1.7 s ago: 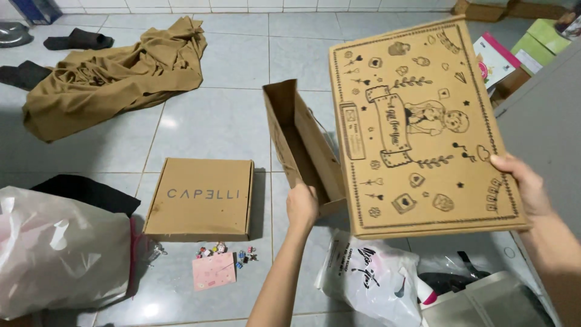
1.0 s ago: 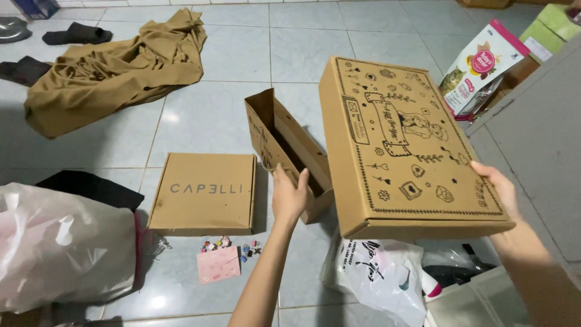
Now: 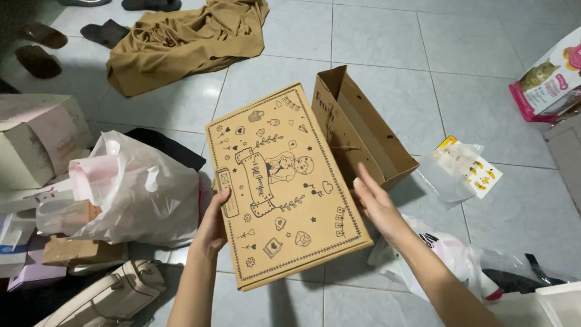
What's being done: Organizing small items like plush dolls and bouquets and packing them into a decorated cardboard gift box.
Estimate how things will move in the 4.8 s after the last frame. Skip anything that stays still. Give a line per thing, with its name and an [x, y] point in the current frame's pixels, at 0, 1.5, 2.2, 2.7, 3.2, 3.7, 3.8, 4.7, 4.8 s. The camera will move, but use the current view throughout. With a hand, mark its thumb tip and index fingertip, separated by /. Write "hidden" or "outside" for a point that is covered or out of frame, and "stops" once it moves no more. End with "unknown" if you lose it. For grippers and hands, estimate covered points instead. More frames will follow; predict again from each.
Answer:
decorated cardboard gift box: [286, 186] [280, 178] [281, 179] [281, 181] [280, 184] [277, 187] [276, 188] [281, 152] [284, 148]
left hand: [226, 192]/[245, 190] [279, 206]/[276, 213] [267, 209]/[284, 213] [268, 208]/[283, 217] [267, 207]/[281, 225] [264, 221]/[273, 232] [263, 223]/[271, 234] [256, 118]/[260, 103] [248, 116]/[249, 96]
right hand: [358, 184]/[362, 167] [334, 230]/[327, 199] [337, 229]/[329, 198] [337, 236]/[330, 198] [339, 244]/[338, 201] [342, 252]/[338, 200] [342, 253]/[338, 200] [336, 157]/[344, 133] [333, 147]/[342, 118]

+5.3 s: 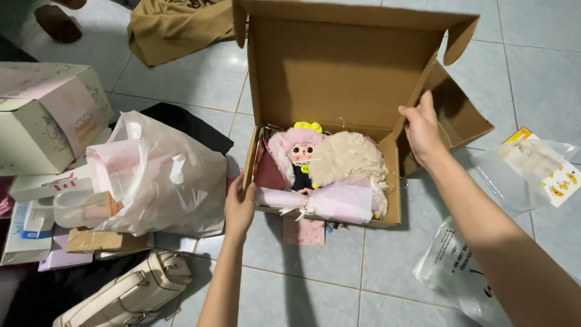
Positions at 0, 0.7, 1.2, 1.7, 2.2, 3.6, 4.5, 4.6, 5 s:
decorated cardboard gift box: [334, 123] [331, 123] [330, 123] [326, 124] [321, 125] stops
wire string lights with white battery pack: [385, 168] [385, 168] [385, 168] [385, 168] [378, 177] [417, 179] [413, 181] stops
left hand: [252, 185]/[241, 173] [251, 202]/[245, 184] [254, 202]/[248, 185] [249, 203]/[243, 187] [279, 171]/[276, 158] [409, 208]/[394, 190] [398, 210]/[381, 202] stops
right hand: [402, 107]/[415, 79] [403, 100]/[413, 102] [403, 99]/[404, 99] [418, 160]/[416, 159] [374, 188]/[380, 183] [494, 183]/[496, 187] [483, 181]/[481, 181] stops

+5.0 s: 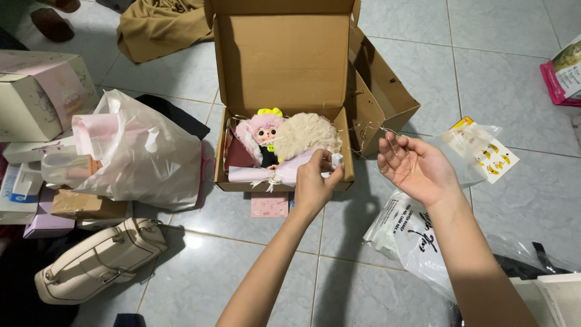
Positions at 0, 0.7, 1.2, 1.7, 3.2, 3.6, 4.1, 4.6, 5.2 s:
red rose bouquet in pink wrapping: [277, 174] [277, 174] [277, 174] [277, 174] [298, 159] [275, 124] [191, 126] [191, 123] [191, 115]
wire string lights with white battery pack: [356, 145] [354, 149] [347, 159] [343, 172] [376, 159] [380, 157] [383, 152] [376, 143] [346, 127]
left hand: [342, 165]/[329, 161] [342, 164]/[334, 157] [342, 167]/[338, 161] [328, 171]/[330, 171] [286, 172]/[277, 159] [262, 145]/[269, 143] [186, 141]/[210, 127] [184, 138]/[209, 131] [187, 134]/[208, 127]
right hand: [406, 139]/[403, 138] [393, 146]/[389, 152] [358, 154]/[355, 147] [347, 161]/[341, 160] [382, 149]/[371, 150] [384, 147]/[373, 148] [390, 142]/[379, 143] [381, 134]/[374, 132] [336, 132]/[349, 117]

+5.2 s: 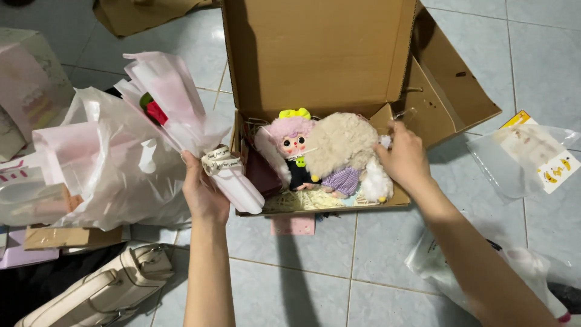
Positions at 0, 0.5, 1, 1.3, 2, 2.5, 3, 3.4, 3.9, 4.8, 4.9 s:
red rose bouquet in pink wrapping: [186, 132] [192, 127] [195, 129] [200, 136] [208, 151] [209, 151] [213, 152] stops
beige plush doll in purple outfit: [345, 153] [345, 153] [345, 153] [345, 153] [350, 145] [374, 138] [380, 135] [383, 134] [392, 129] [392, 137] [391, 137]
wire string lights with white battery pack: [389, 136] [384, 134] [376, 116] [382, 111] [382, 122] hidden hidden hidden hidden hidden hidden
left hand: [182, 154]/[210, 141] [187, 151]/[212, 138] [190, 152]/[211, 139] [191, 154]/[212, 142] [195, 163]/[228, 157] [201, 161]/[231, 153] [205, 162]/[228, 152] [202, 162]/[226, 151] [204, 160]/[230, 153] [202, 164]/[227, 156] [203, 164]/[227, 156]
right hand: [375, 143]/[391, 123] [385, 139]/[397, 112] [376, 131]/[375, 115] [386, 117]/[389, 108] [331, 187]/[336, 137] [392, 161]/[401, 133] [403, 158]/[405, 139] [407, 161]/[410, 135] [403, 181]/[404, 156] [394, 185]/[393, 162] [394, 185]/[393, 162]

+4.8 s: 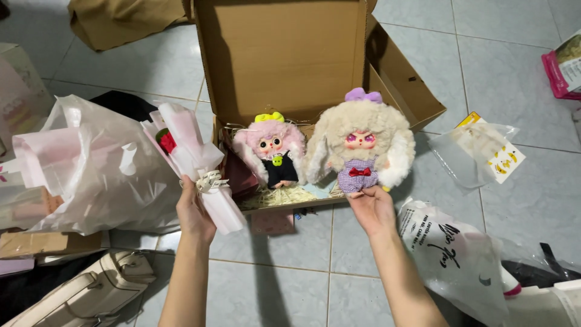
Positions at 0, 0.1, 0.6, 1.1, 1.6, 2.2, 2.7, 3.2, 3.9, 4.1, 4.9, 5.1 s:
red rose bouquet in pink wrapping: [194, 165] [195, 165] [194, 166] [194, 166] [196, 166] [198, 166] [203, 170] [205, 170] [196, 175] [194, 174] [186, 176] [185, 177]
beige plush doll in purple outfit: [361, 145] [360, 145] [360, 145] [395, 123] [382, 125] [322, 157] [326, 144] [324, 151] stops
pink plush doll in black overalls: [271, 152] [271, 152] [271, 152] [271, 152] [271, 152] [271, 152] [271, 152] [271, 152] [266, 148] [269, 151] [257, 153] [265, 146]
left hand: [183, 177]/[208, 168] [183, 177]/[207, 169] [184, 177]/[208, 169] [183, 177]/[208, 168] [184, 177]/[208, 168] [185, 177]/[213, 169] [191, 179]/[216, 172] [191, 179]/[217, 173] [183, 184]/[207, 173] [182, 184]/[206, 173] [175, 185]/[200, 174] [175, 187]/[196, 175]
right hand: [366, 189]/[364, 168] [366, 189]/[364, 168] [366, 190]/[363, 170] [396, 177]/[400, 151] [394, 171]/[410, 136] [332, 188]/[332, 153] [329, 174]/[323, 142] [321, 192]/[316, 160] [257, 167]/[266, 162] [274, 160]/[281, 161] [272, 162]/[275, 160] [268, 188]/[270, 200]

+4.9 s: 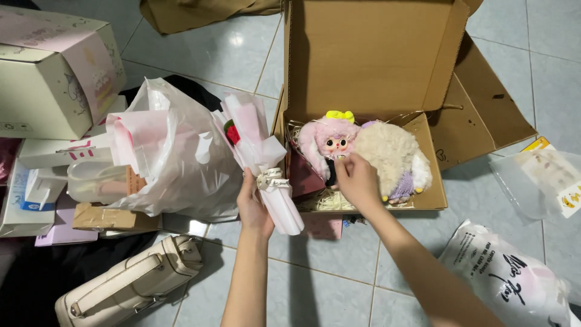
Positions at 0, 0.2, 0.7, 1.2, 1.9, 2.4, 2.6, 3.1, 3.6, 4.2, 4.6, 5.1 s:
red rose bouquet in pink wrapping: [259, 162] [257, 163] [300, 127] [385, 180] [362, 188] [366, 188] [365, 188] [366, 186] [360, 187] stops
pink plush doll in black overalls: [329, 148] [339, 142] stops
left hand: [246, 170]/[268, 162] [244, 171]/[264, 162] [286, 152]/[290, 146] [356, 188]/[365, 173] [334, 191]/[338, 185] [364, 203]/[370, 176] [362, 203]/[364, 178] [358, 200]/[358, 185] [301, 180]/[293, 155] [285, 184]/[273, 174] [293, 187]/[279, 174] [293, 187]/[279, 175]
right hand: [337, 160]/[338, 157] [327, 185]/[325, 197] [353, 180]/[345, 179] [456, 180]/[452, 157] [403, 205]/[399, 190] [394, 198]/[397, 186] [398, 200]/[405, 180] [405, 199]/[410, 196] [427, 192]/[430, 177] [432, 185]/[429, 177] [454, 108]/[468, 92] [439, 93]/[447, 88]

